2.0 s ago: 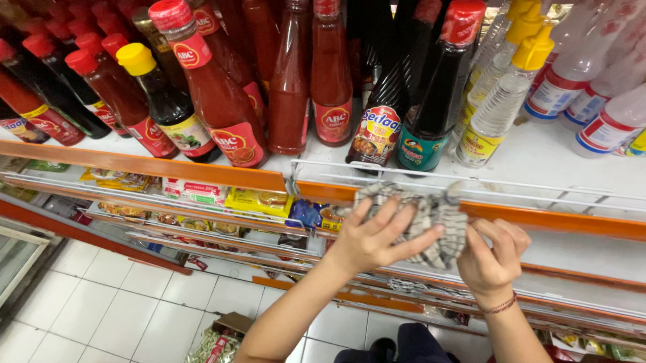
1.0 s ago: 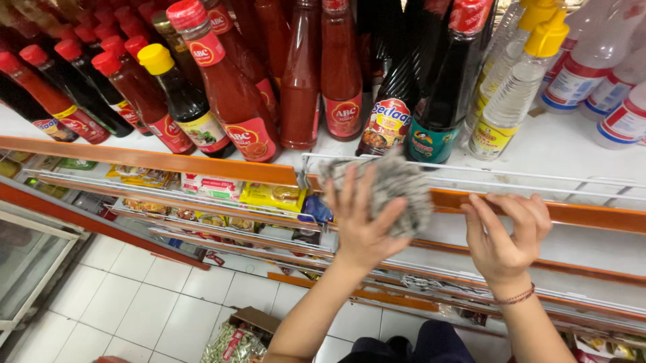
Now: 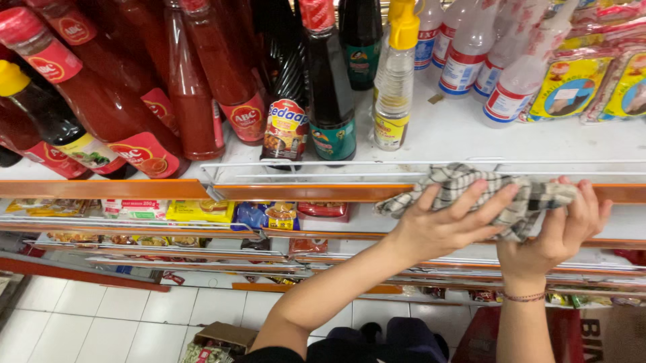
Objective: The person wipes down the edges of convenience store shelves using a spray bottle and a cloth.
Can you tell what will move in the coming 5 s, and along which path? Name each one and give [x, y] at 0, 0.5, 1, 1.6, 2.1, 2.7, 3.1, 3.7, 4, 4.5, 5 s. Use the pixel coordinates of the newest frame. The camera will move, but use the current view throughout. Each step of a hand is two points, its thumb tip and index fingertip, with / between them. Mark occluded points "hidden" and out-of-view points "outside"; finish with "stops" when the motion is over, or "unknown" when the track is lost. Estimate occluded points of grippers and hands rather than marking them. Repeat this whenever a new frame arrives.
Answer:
black-and-white checkered cloth: [479, 199] [451, 217] [366, 210] [234, 200] [269, 191] [460, 193] [624, 200] [643, 191] [609, 194] outside outside
left hand: [502, 229]/[512, 195] [464, 230]/[497, 208] [375, 220]/[393, 195] [260, 215]/[251, 193] [304, 212]/[287, 185] [501, 214]/[512, 185] outside outside [624, 217]/outside outside outside
right hand: [514, 205]/[550, 189] [518, 213]/[515, 215] [473, 208]/[462, 202] [355, 205]/[353, 204] [368, 205]/[365, 197] [553, 210]/[566, 199] outside outside outside outside outside

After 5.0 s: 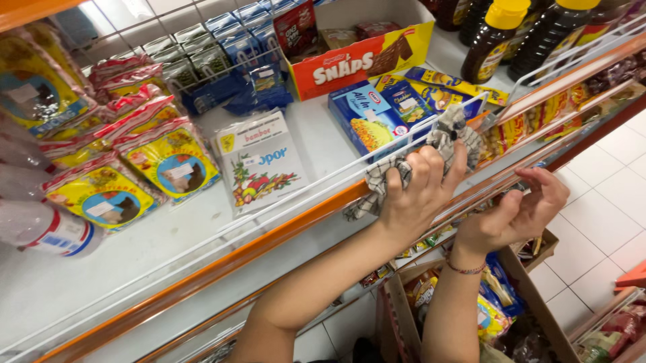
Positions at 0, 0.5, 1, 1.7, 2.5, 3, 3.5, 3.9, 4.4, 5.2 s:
black-and-white checkered cloth: [419, 161] [492, 121] [428, 165] [363, 199] [159, 306] outside outside outside outside outside
left hand: [440, 163]/[451, 139] [509, 130]/[532, 104] [461, 180]/[484, 159] [393, 206]/[395, 189] [193, 296]/[186, 282] outside/[62, 357] outside outside outside outside
right hand: [515, 191]/[531, 172] [562, 176]/[580, 159] [571, 178]/[587, 162] [475, 187]/[484, 167] [256, 281]/[260, 260] outside outside outside outside outside

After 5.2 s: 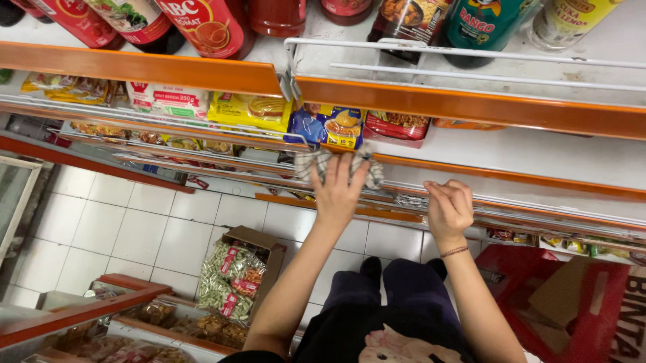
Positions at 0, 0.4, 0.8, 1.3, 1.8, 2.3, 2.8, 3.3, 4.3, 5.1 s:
black-and-white checkered cloth: [338, 168] [390, 171] [370, 168] [535, 175] outside outside outside outside outside [616, 165]
left hand: [361, 173]/[365, 159] [397, 185]/[418, 171] [382, 171]/[390, 158] [550, 183]/[570, 167] outside outside outside outside outside [624, 180]/outside
right hand: [430, 184]/[428, 182] [431, 191]/[429, 186] [434, 182]/[432, 178] [589, 207]/[593, 203] outside outside outside outside outside outside

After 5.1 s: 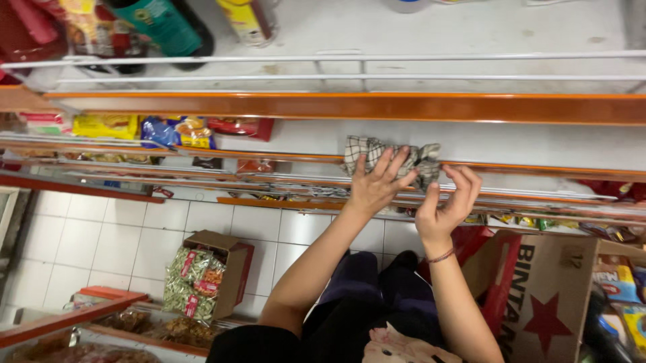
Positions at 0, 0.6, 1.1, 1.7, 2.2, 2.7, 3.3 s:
black-and-white checkered cloth: [394, 161] [235, 169] [200, 168] [177, 174] [354, 207] outside outside
left hand: [408, 174]/[420, 164] [262, 177]/[255, 177] [229, 174]/[218, 176] [192, 184]/[170, 180] [344, 231]/[352, 198] [598, 347]/[640, 334] outside
right hand: [434, 179]/[444, 168] [279, 186]/[279, 172] [235, 189]/[231, 177] [224, 189]/[222, 174] [349, 221]/[386, 185] outside outside

